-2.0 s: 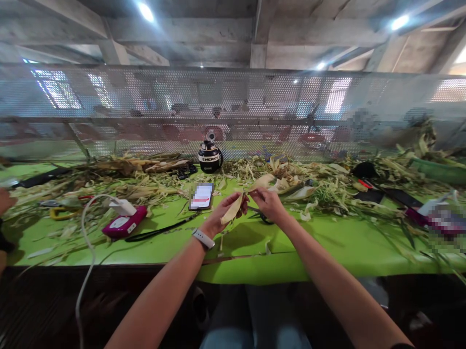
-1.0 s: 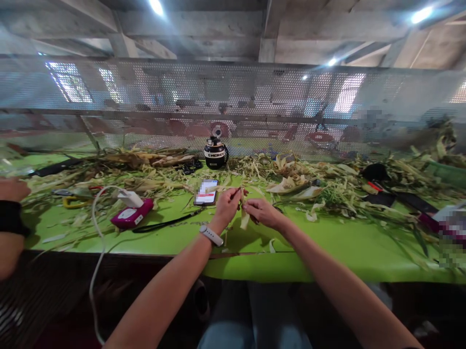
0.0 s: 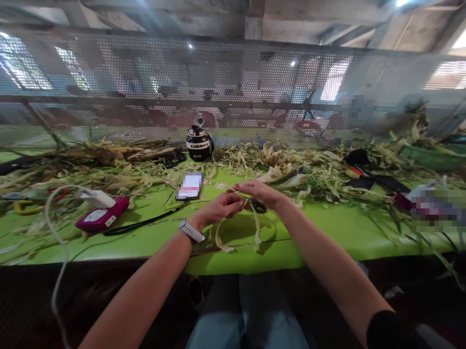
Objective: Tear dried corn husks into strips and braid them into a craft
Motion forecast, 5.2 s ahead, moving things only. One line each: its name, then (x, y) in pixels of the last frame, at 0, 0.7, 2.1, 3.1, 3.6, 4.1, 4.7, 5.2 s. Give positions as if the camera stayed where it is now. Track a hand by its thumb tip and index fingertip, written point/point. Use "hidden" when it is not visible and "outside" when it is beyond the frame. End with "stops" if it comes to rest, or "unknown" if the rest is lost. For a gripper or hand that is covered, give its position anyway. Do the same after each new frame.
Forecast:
braided corn husk strips: (242, 199) (244, 195) (233, 185) (237, 185) (240, 191) (232, 184) stops
left hand: (249, 205)/(248, 212) (246, 202)/(248, 207) (233, 183)/(232, 184) (234, 182)/(238, 185) (238, 191)/(239, 191) (230, 183)/(230, 184) (233, 187)/(231, 186) (232, 183)/(224, 190)
right hand: (238, 185)/(235, 192) (240, 175)/(239, 178) (238, 184)/(245, 188) (241, 180)/(245, 186) (241, 179)/(245, 186) (238, 183)/(237, 185) (237, 188)/(236, 193) (235, 190)/(235, 196)

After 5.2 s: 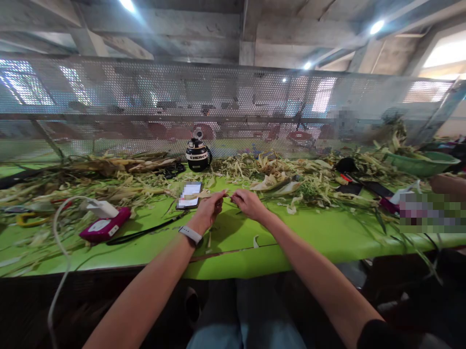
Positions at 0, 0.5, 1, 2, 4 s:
left hand: (228, 191)/(222, 198) (230, 192)/(229, 194) (200, 177)/(213, 188) (226, 190)/(226, 194) (231, 195)/(226, 195)
right hand: (232, 198)/(232, 204) (229, 198)/(233, 203) (241, 187)/(239, 189) (233, 200)/(227, 190) (233, 191)/(235, 194)

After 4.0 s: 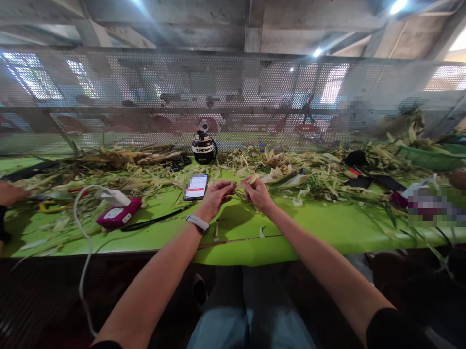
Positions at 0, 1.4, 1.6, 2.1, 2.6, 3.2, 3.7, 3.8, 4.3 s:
right hand: (240, 182)/(242, 185) (241, 183)/(245, 186) (243, 181)/(246, 185) (242, 184)/(245, 186) (236, 191)/(238, 195) (242, 183)/(241, 186) (243, 182)/(242, 185) (243, 182)/(243, 184) (235, 192)/(238, 194)

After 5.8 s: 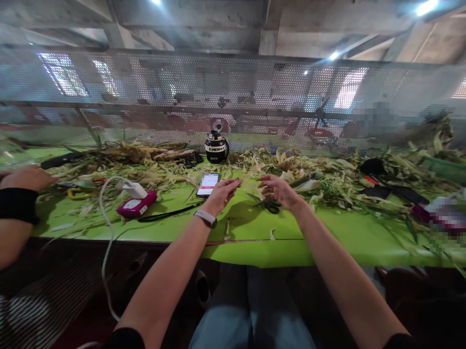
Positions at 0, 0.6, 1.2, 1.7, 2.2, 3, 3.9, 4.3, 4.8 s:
braided corn husk strips: (242, 182) (245, 182) (243, 178) (245, 179) (244, 187) (252, 191) (254, 195) (250, 188) (245, 185)
left hand: (243, 182)/(239, 182) (241, 184)/(239, 182) (239, 180)/(236, 179) (242, 183)/(241, 179) (244, 184)/(239, 178) (253, 195)/(248, 187) (255, 201)/(254, 194) (250, 190)/(249, 182) (245, 184)/(241, 180)
right hand: (263, 182)/(260, 180) (255, 182)/(255, 193) (262, 176)/(264, 179) (276, 171)/(279, 173) (274, 176)/(275, 169) (258, 183)/(256, 178) (254, 182)/(261, 189) (263, 174)/(263, 180) (268, 173)/(271, 175)

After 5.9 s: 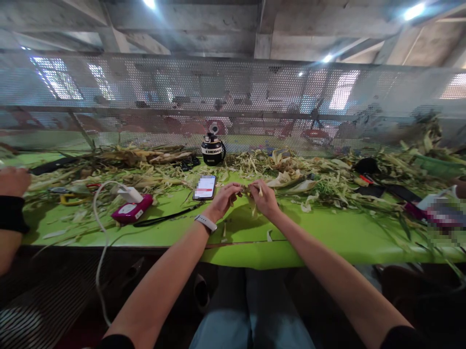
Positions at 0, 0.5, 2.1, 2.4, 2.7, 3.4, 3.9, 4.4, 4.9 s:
braided corn husk strips: (245, 190) (237, 183) (226, 186) (234, 188) (232, 188) (229, 186) (231, 186) stops
left hand: (243, 190)/(242, 190) (235, 183)/(231, 184) (226, 180)/(222, 183) unknown
right hand: (250, 186)/(249, 190) (261, 180)/(258, 178) (246, 189)/(241, 196) (247, 184)/(244, 190) (246, 186)/(244, 193) (251, 185)/(250, 190) (252, 187)/(253, 181) (256, 187)/(255, 180) (258, 183)/(258, 180)

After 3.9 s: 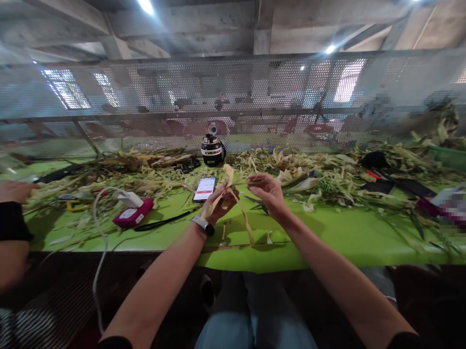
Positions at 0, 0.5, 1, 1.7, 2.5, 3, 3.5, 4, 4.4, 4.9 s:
braided corn husk strips: (229, 188) (228, 187) (230, 186) (233, 184) (244, 194) (247, 198) (250, 199) (247, 193) (251, 199) (252, 200)
left hand: (228, 183)/(224, 189) (227, 183)/(223, 187) (229, 184)/(226, 186) (231, 182)/(227, 186) (242, 193)/(241, 193) (245, 197)/(243, 197) (251, 199)/(247, 199) (249, 191)/(247, 195) (253, 197)/(251, 202) (254, 198)/(250, 203)
right hand: (249, 188)/(250, 182) (254, 188)/(253, 180) (256, 184)/(256, 181) (249, 183)/(247, 182) (251, 184)/(254, 190) (252, 185)/(255, 192) (250, 194)/(254, 198) (246, 162)/(245, 164) (243, 166)/(240, 165) (276, 150)/(270, 151)

